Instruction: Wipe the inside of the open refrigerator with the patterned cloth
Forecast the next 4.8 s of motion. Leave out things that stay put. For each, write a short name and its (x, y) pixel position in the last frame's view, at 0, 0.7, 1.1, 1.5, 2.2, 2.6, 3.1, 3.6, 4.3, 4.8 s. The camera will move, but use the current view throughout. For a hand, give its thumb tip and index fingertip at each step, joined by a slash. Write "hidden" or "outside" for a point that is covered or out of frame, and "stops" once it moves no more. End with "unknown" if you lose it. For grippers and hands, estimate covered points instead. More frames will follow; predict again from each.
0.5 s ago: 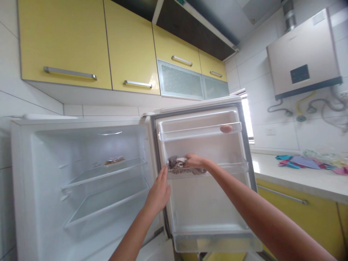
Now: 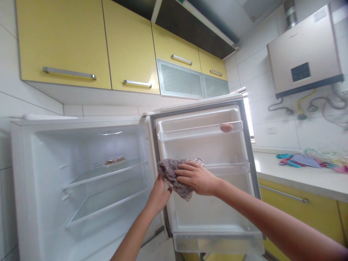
brown patterned cloth: (177, 176) (169, 184) (137, 200) (167, 173) (231, 174) (217, 180) (167, 185) (260, 201) (182, 174) (138, 159)
left hand: (172, 185)/(171, 170) (162, 184)/(163, 179) (144, 198)/(140, 195) (171, 175)/(162, 164) (238, 195)/(249, 182) (218, 193)/(230, 188) (166, 178)/(164, 175) (225, 176)/(245, 177) unknown
right hand: (186, 186)/(175, 183) (210, 178)/(201, 164) (235, 167)/(230, 167) (245, 158)/(233, 163) (251, 153)/(232, 149) (243, 156)/(228, 156) (243, 158)/(229, 160) (246, 160)/(230, 158) (237, 169)/(229, 166) (262, 139)/(256, 130)

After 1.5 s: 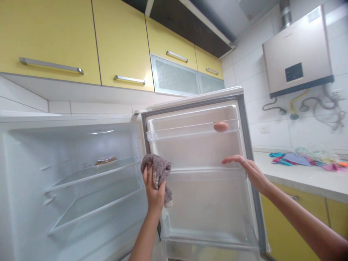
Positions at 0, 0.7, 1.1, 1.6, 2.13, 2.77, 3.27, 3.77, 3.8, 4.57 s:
brown patterned cloth: (158, 174) (224, 175) (210, 181) (158, 186) (252, 203) (172, 176) (125, 160) (150, 137) (153, 137) (218, 125)
left hand: (162, 176)/(153, 165) (230, 197)/(242, 183) (210, 195)/(222, 189) (157, 179)/(155, 177) (217, 177)/(238, 177) unknown
right hand: (238, 158)/(225, 163) (243, 152)/(225, 149) (236, 157)/(220, 156) (236, 158)/(221, 160) (239, 160)/(223, 159) (229, 170)/(222, 166) (255, 138)/(249, 129) (244, 130)/(237, 116) (244, 129)/(237, 116) (249, 124)/(237, 119)

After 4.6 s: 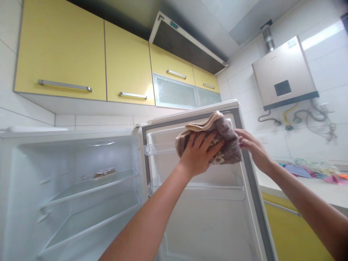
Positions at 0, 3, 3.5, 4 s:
brown patterned cloth: (213, 140) hidden (191, 138) (197, 131)
right hand: (241, 140)/(231, 134) (234, 139)/(229, 134) stops

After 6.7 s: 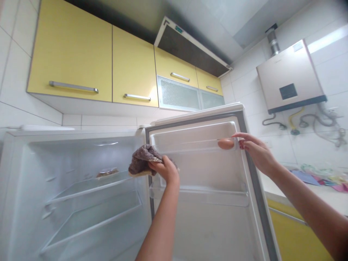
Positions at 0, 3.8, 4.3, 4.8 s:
brown patterned cloth: (148, 161) outside outside outside
right hand: (241, 143)/(233, 137) outside unknown

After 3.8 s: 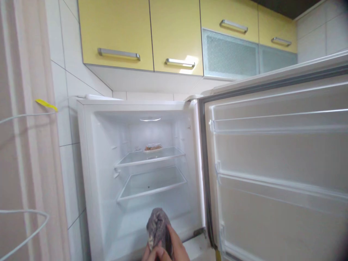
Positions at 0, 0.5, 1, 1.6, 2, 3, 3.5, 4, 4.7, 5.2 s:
brown patterned cloth: (159, 229) (165, 232) (171, 235) (157, 225) (153, 233) (148, 231) (153, 234) (153, 234) (154, 205) (158, 210)

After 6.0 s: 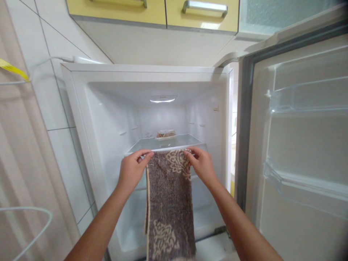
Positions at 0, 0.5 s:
brown patterned cloth: (170, 205) (177, 234)
left hand: (153, 153)/(152, 154) (156, 226)/(156, 228)
right hand: (185, 152)/(184, 152) (193, 216)/(193, 218)

